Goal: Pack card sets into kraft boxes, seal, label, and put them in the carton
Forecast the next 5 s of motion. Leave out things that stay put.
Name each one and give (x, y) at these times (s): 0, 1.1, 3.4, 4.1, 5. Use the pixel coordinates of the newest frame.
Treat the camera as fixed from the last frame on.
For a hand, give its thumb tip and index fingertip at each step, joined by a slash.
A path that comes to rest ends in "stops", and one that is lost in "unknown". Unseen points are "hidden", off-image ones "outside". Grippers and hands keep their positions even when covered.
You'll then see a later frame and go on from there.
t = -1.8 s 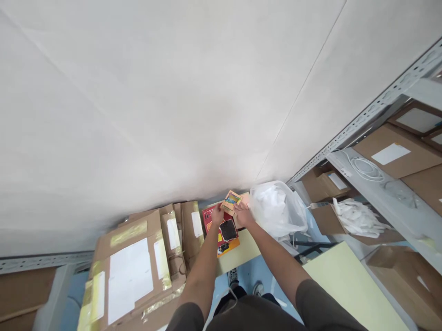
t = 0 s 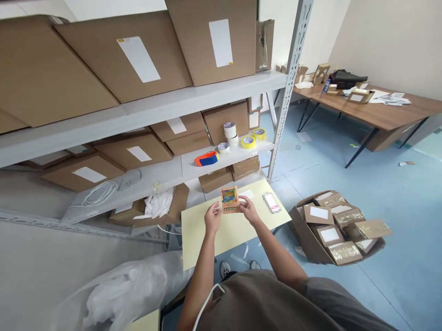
orange card set pack: (230, 199) (208, 192) (190, 221) stops
orange and blue tape dispenser: (207, 159) (207, 159) (207, 159) (205, 160) (233, 208)
left hand: (224, 208)/(220, 201) (207, 200)/(207, 193) unknown
right hand: (236, 207)/(236, 199) (214, 203)/(211, 195) (201, 210)/(198, 203) (211, 164)/(208, 158) (234, 210)/(232, 208)

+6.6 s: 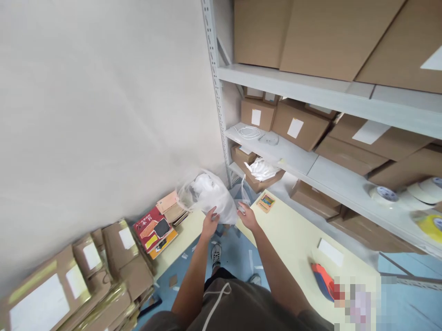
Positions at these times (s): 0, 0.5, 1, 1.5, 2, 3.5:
white foam wrap sheet: hidden hidden hidden (193, 194) (247, 202) (278, 232)
left hand: (219, 215)/(217, 208) (202, 198)/(204, 195) (192, 199)/(196, 195) (187, 191)/(181, 186) unknown
right hand: (237, 211)/(236, 203) (215, 197)/(216, 193) (195, 198)/(199, 193) (200, 183)/(201, 188) (266, 206)/(262, 206) unknown

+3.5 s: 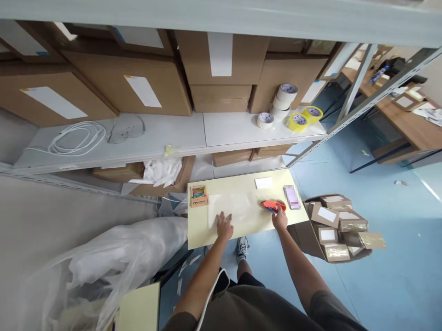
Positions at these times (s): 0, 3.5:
orange card set pack: (199, 195) (226, 211)

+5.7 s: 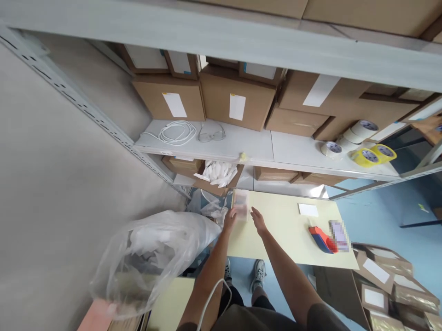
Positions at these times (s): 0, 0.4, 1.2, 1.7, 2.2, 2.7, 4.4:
left hand: (235, 212)/(236, 209) (230, 227)/(227, 218) outside unknown
right hand: (249, 210)/(249, 207) (258, 223)/(256, 212) outside/(189, 304) outside outside outside (276, 249)/(276, 231)

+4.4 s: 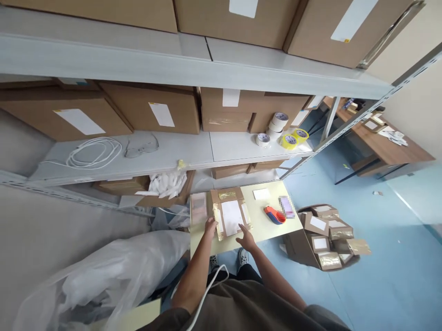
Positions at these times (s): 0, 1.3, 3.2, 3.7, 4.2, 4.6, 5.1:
kraft box with white labels: (230, 213) (242, 213) (241, 216) (238, 216) (241, 214) (246, 213) (248, 212)
left hand: (222, 220)/(219, 216) (230, 205)/(224, 200) (232, 216)/(224, 199) (233, 216)/(228, 206) (236, 214)/(228, 204) (240, 213)/(232, 204) (243, 212)/(232, 203)

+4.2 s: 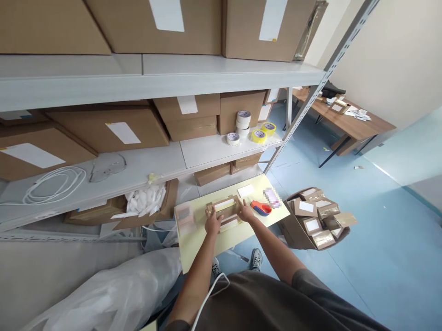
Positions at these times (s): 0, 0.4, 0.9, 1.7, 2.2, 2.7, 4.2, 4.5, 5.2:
orange and blue tape dispenser: (261, 208) (259, 203) (258, 207) (247, 200) (238, 208) (238, 209) (234, 210) (233, 210) (263, 205)
kraft box with white labels: (226, 213) (231, 212) (233, 210) (234, 213) (233, 217) (232, 219) hidden (233, 218) (236, 214)
left hand: (222, 214)/(214, 207) (226, 213)/(217, 205) (229, 211)/(218, 205) (228, 214)/(220, 206) (229, 218)/(223, 207) (227, 199)/(231, 204) unknown
right hand: (240, 212)/(239, 198) (259, 204)/(257, 193) (262, 212)/(259, 208) (253, 206)/(251, 202) (238, 212)/(238, 208) (238, 213)/(237, 210) (231, 212)/(237, 209) (231, 213)/(236, 209) (263, 206)/(268, 204)

